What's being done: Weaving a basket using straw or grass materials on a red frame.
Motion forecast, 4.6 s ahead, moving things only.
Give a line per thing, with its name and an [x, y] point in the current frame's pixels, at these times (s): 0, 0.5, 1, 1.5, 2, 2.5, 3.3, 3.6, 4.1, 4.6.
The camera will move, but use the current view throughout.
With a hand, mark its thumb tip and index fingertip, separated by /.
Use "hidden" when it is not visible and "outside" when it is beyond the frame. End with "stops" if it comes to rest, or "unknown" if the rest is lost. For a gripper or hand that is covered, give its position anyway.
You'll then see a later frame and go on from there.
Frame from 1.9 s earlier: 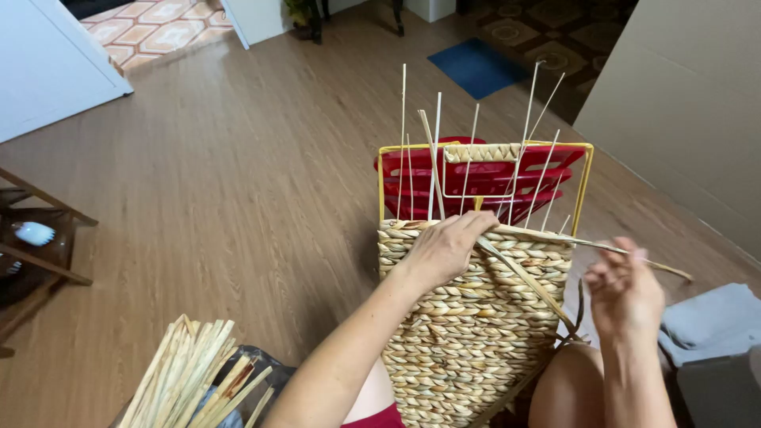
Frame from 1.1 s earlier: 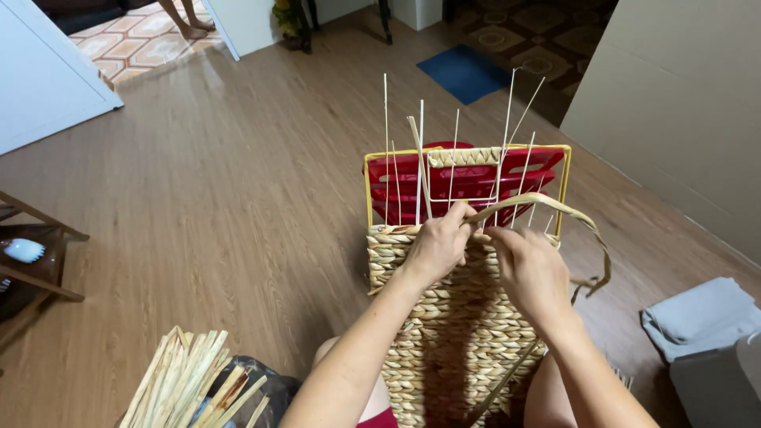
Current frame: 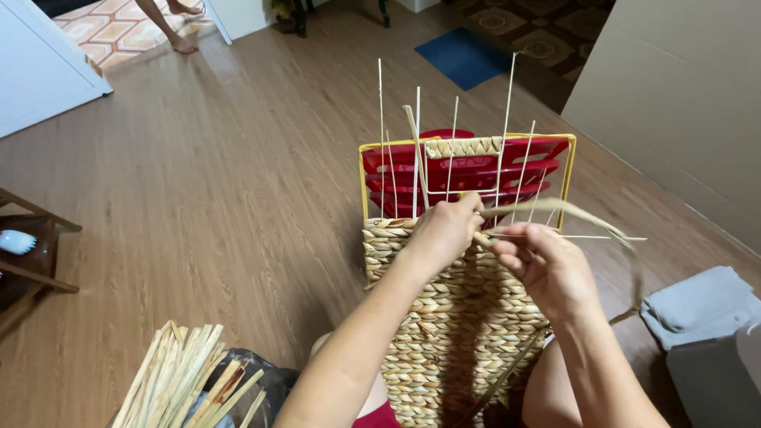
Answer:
straw strand: [485, 240] [514, 265] [528, 230] [546, 199] [588, 218] [535, 232] hidden hidden [532, 256] [546, 260]
straw strand: [589, 218] [526, 228] [528, 243] [530, 258] [531, 273] [537, 264] [616, 165] [580, 180] [623, 215] [546, 230]
left hand: [481, 217]/[475, 212] [484, 213]/[490, 206] [504, 234]/[501, 232] [481, 218]/[487, 216] [502, 226]/[500, 228] [489, 215]/[492, 201] [508, 221]/[498, 217] [507, 226]/[508, 219] [514, 221]/[515, 222] [501, 221]/[497, 215]
right hand: [540, 225]/[521, 224] [539, 237]/[560, 232] [547, 235]/[549, 223] [508, 214]/[508, 198] [547, 230]/[541, 213] [548, 237]/[570, 249] [536, 230]/[532, 225] [547, 201]/[542, 195] [568, 227]/[571, 201] [572, 239]/[583, 231]

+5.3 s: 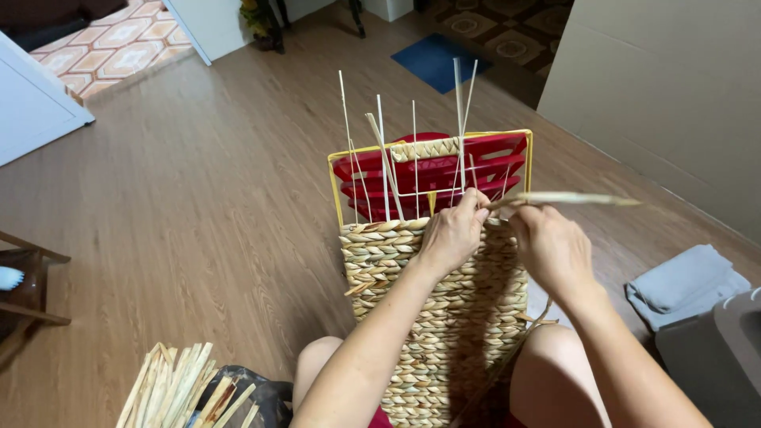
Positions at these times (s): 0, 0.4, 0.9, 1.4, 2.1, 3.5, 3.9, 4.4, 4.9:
straw strand: [559, 197] [585, 204] [529, 221] [540, 232] [538, 224] [545, 227] [533, 225] hidden hidden
straw strand: [523, 242] [529, 256] [534, 256] [539, 260] [532, 248] [537, 253] [534, 261] [533, 260] [528, 225]
long straw strand: [496, 371] [496, 371] [496, 371] [482, 385] [533, 262] [587, 228] [569, 239] [614, 253] [574, 261]
left hand: [484, 207]/[482, 204] [496, 207]/[494, 210] [502, 208]/[504, 208] [495, 203]/[496, 201] [482, 196]/[476, 173] [501, 211]/[499, 207] [492, 231]/[488, 228] [503, 211]/[494, 204] [515, 224]/[514, 220]
right hand: [517, 216]/[511, 204] [522, 212]/[515, 209] [545, 230]/[554, 225] [515, 367]/[518, 363] [566, 262]/[557, 257] [552, 217]/[548, 204] [521, 228]/[515, 207] [510, 222]/[516, 213] [542, 232]/[541, 221]

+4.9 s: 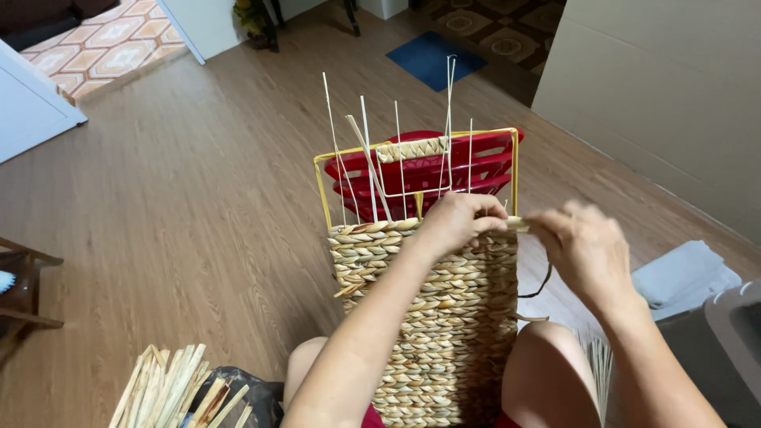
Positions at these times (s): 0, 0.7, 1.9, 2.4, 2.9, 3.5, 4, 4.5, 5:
straw strand: [520, 224] hidden [555, 252] [555, 252] [556, 253] [564, 259] [569, 252] [561, 243] [554, 245]
long straw strand: [562, 265] [517, 274] [526, 287] [521, 281] [522, 282] [528, 282] [529, 282] [515, 263] [514, 273]
left hand: [507, 224]/[505, 220] [498, 210]/[500, 207] [502, 213]/[501, 216] [499, 213]/[497, 215] [499, 211]/[497, 214] [501, 208]/[500, 211] [509, 216]/[511, 218] stops
right hand: [534, 231]/[533, 220] [513, 224]/[520, 199] [599, 385]/[598, 381] unknown

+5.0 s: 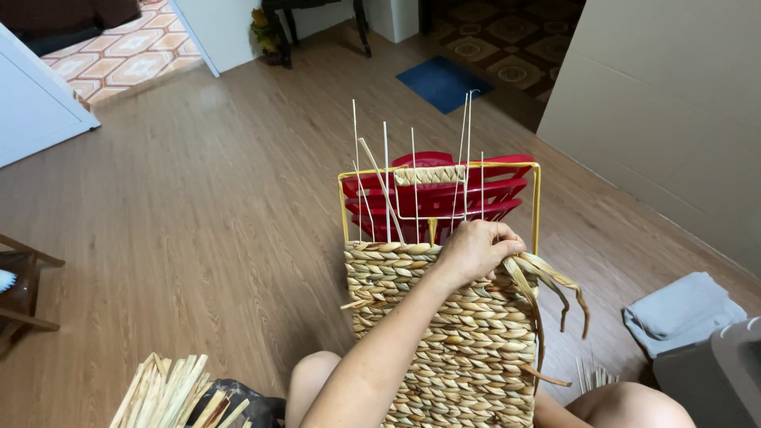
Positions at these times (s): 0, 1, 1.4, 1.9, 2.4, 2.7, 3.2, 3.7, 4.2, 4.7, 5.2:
straw strand: [547, 281] [535, 270] hidden hidden hidden hidden [529, 273] [529, 273] [535, 268] stops
straw strand: [567, 282] [548, 268] hidden hidden hidden hidden [542, 269] hidden hidden hidden hidden
long straw strand: [536, 315] [531, 317] [527, 322] [527, 322] [527, 322] [527, 322] [527, 322] [527, 322] [529, 314] [521, 325] [524, 323]
metal scissors: hidden [625, 285] [529, 258] [515, 249] [501, 243] [500, 248] [566, 202] [523, 203] [545, 186] [532, 195] [520, 202]
thin stick with frayed tip: [468, 133] [468, 133] [465, 134] [483, 134] [475, 143] [457, 144] [489, 175] [509, 210] [527, 241] [529, 189] [516, 205]
left hand: [521, 245]/[519, 248] [510, 243]/[510, 227] [456, 196]/[456, 193] [479, 154]/[472, 150] [474, 160]/[473, 159] [457, 154]/[458, 156] [498, 196]/[498, 195] [509, 222]/[506, 221] [496, 266]/[513, 252] [490, 261]/[498, 254] [499, 242]/[496, 222]
right hand: [495, 333]/[494, 316] [636, 331]/[631, 284] [544, 297]/[551, 259] [529, 284]/[538, 251] [510, 279]/[519, 245] [509, 282]/[516, 248] [543, 243]/[563, 204] [520, 230]/[531, 198] [538, 217]/[550, 188] [524, 222]/[531, 196] [513, 226]/[526, 200]

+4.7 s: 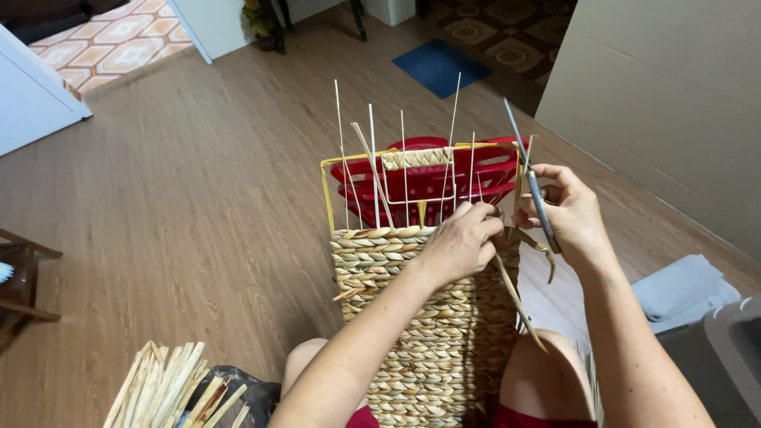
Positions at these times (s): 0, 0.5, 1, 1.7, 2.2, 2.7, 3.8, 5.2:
straw strand: [535, 244] [532, 241] [528, 238] [549, 254] [546, 246] [547, 249] [525, 242] hidden
long straw strand: [514, 295] [517, 294] [515, 294] [525, 320] [513, 291] [520, 294] [551, 266] [550, 167]
metal scissors: [529, 174] [516, 180] [552, 194] hidden hidden hidden hidden hidden
thin stick with frayed tip: [526, 166] [513, 184] [501, 174] stops
left hand: [487, 241]/[495, 234] [495, 221]/[493, 202] [505, 225]/[504, 223] [509, 229]/[505, 225] [506, 225]/[502, 222] [506, 225]/[502, 223] [505, 224]/[502, 222] [500, 213]/[492, 212]
right hand: [521, 201]/[528, 174] [510, 204]/[522, 178] [543, 215]/[560, 189] [576, 358]/[568, 341] [504, 308]/[494, 292] [501, 314]/[492, 300] [540, 259]/[535, 259] [513, 199]/[510, 187]

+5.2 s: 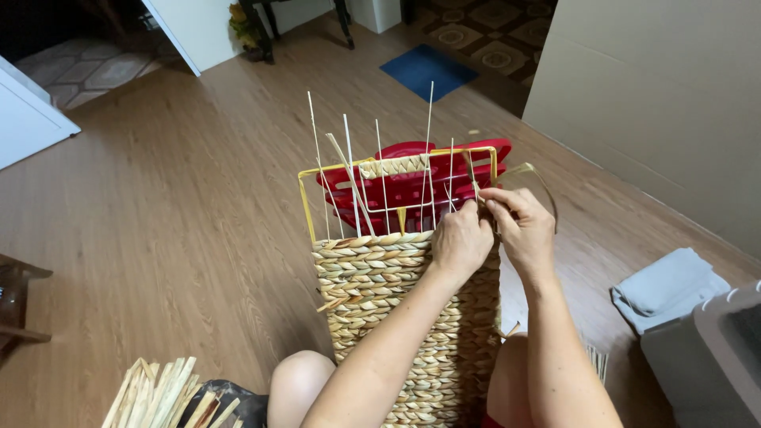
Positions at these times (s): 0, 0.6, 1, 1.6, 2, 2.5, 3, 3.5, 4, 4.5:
straw strand: hidden [511, 249] [509, 246] [513, 250] [513, 251] [513, 259] hidden hidden hidden [462, 215]
long straw strand: [523, 170] [534, 230] [536, 265] [539, 228] [568, 211] [448, 216] [453, 250] [468, 258] [464, 241] [505, 281]
thin stick with frayed tip: [478, 178] [478, 178] [478, 178] [478, 178] [478, 178] [478, 178] [478, 178] [450, 186] [439, 183] hidden
left hand: [486, 216]/[478, 216] [485, 221]/[487, 224] [484, 219]/[487, 217] [487, 221]/[485, 217] [482, 218]/[477, 202] [498, 220]/[497, 216] [489, 220]/[494, 213] [502, 215]/[484, 192] [487, 197]/[476, 187] [471, 257]/[470, 242]
right hand: [498, 201]/[494, 190] [506, 207]/[502, 192] [516, 202]/[511, 205] [579, 208]/[572, 210] [675, 208]/[632, 207] [506, 241]/[504, 231] [503, 226]/[507, 215] [495, 233]/[490, 217] [496, 234]/[492, 221] [497, 232]/[499, 211]

